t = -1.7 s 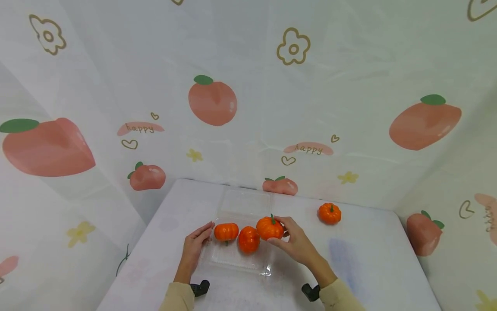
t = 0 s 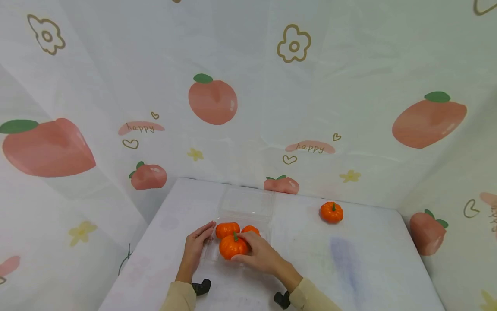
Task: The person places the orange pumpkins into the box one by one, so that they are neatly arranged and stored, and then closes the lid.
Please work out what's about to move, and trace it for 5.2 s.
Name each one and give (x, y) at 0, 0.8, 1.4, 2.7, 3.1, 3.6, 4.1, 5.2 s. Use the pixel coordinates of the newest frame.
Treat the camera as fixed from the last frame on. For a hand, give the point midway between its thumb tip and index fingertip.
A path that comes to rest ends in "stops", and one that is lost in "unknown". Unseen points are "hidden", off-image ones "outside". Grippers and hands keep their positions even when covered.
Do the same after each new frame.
right hand: (231, 249) (227, 253) (227, 255) (257, 226) (266, 223) (278, 217) (291, 215) (325, 208)

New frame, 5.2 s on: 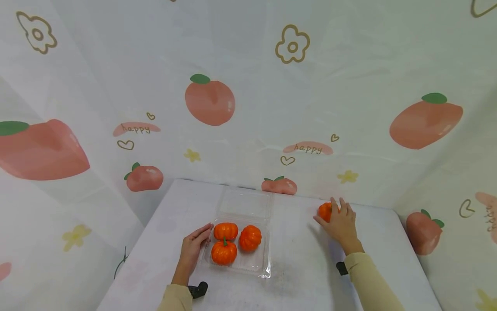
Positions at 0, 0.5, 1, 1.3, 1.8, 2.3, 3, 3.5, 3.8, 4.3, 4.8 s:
small orange pumpkin: (327, 212) (329, 212) (328, 213) (328, 213) (326, 214) (323, 212) (316, 204) (307, 201) (299, 206) (285, 213) (272, 225)
right hand: (323, 209) (328, 210) (328, 215) (330, 215) (327, 216) (322, 214) (315, 205) (307, 203) (299, 207) (284, 216) (270, 227)

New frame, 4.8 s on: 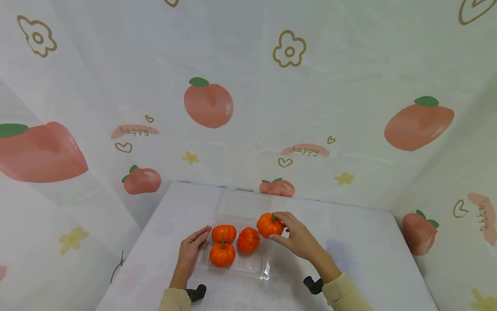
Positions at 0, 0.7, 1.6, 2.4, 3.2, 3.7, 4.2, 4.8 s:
small orange pumpkin: (270, 225) (252, 242) (249, 257) (250, 262) stops
right hand: (268, 228) (253, 245) (248, 260) (249, 260) (253, 263) (256, 260) (262, 239) (267, 221)

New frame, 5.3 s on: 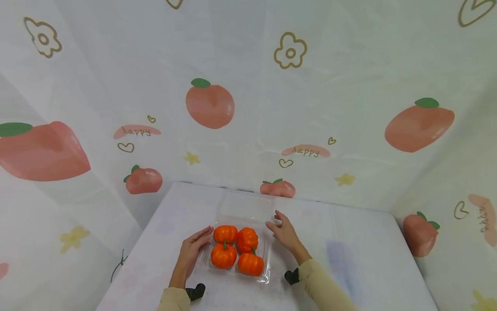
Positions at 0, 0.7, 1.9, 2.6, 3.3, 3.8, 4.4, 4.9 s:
right hand: (269, 218) (270, 220) (271, 215) (271, 213) (272, 213) (272, 215) (272, 222) (272, 229)

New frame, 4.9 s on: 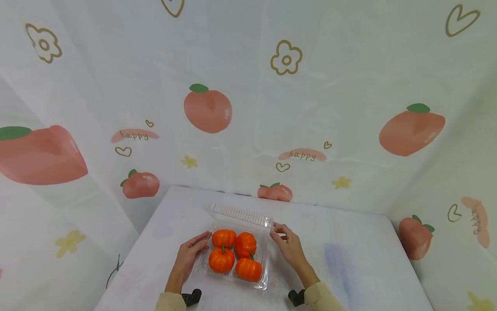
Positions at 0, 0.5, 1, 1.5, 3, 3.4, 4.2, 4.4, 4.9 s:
small orange pumpkin: (221, 260) (221, 260) (221, 260) (221, 260) (225, 255) (229, 250) (238, 239) (238, 239) (244, 236)
small orange pumpkin: (248, 270) (248, 270) (248, 270) (248, 270) (252, 262) (255, 255) (264, 241) (264, 242) (269, 240)
clear plastic box with hinged lid: (236, 251) (236, 251) (236, 252) (236, 253) (238, 248) (241, 242) (249, 231) (249, 231) (255, 229)
left hand: (205, 237) (204, 237) (203, 237) (203, 235) (206, 239) (208, 235) (212, 237) (216, 246) (224, 249)
right hand: (269, 233) (268, 236) (266, 243) (267, 247) (269, 264) (266, 271) (274, 254) (275, 253) (280, 253)

